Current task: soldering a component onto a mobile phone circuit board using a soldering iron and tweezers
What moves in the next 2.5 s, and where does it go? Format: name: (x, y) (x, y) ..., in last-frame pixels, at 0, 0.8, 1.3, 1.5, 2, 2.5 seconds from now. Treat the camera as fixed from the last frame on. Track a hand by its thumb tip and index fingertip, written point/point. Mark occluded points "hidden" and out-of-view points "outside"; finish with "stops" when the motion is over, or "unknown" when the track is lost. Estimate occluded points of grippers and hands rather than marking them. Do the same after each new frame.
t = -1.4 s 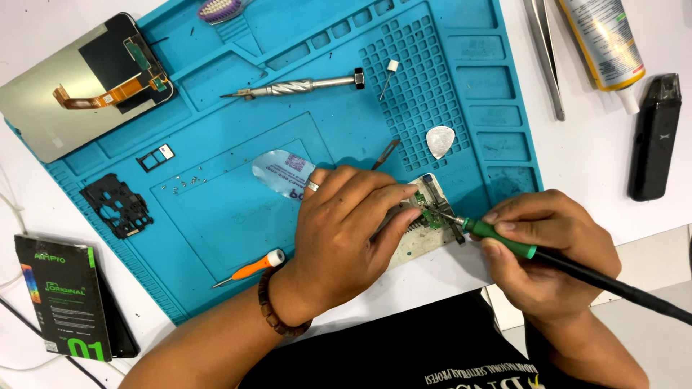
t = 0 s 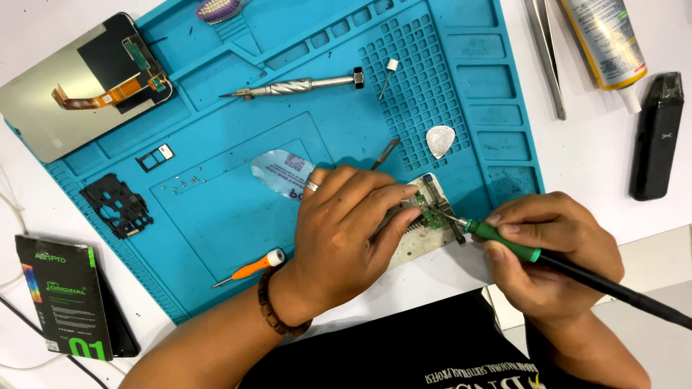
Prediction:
soldering iron with green grip and black handle: (551, 260) (549, 258) (548, 256) (551, 258) (571, 254) outside
left hand: (418, 206)/(411, 194) (417, 207)/(410, 193) (417, 207)/(410, 193) (415, 208)/(410, 194) (419, 210)/(411, 193) (420, 224)/(418, 206)
right hand: (490, 241)/(511, 233) (485, 239)/(505, 232) (486, 237)/(507, 232) (489, 236)/(510, 231) (510, 234)/(524, 223) outside

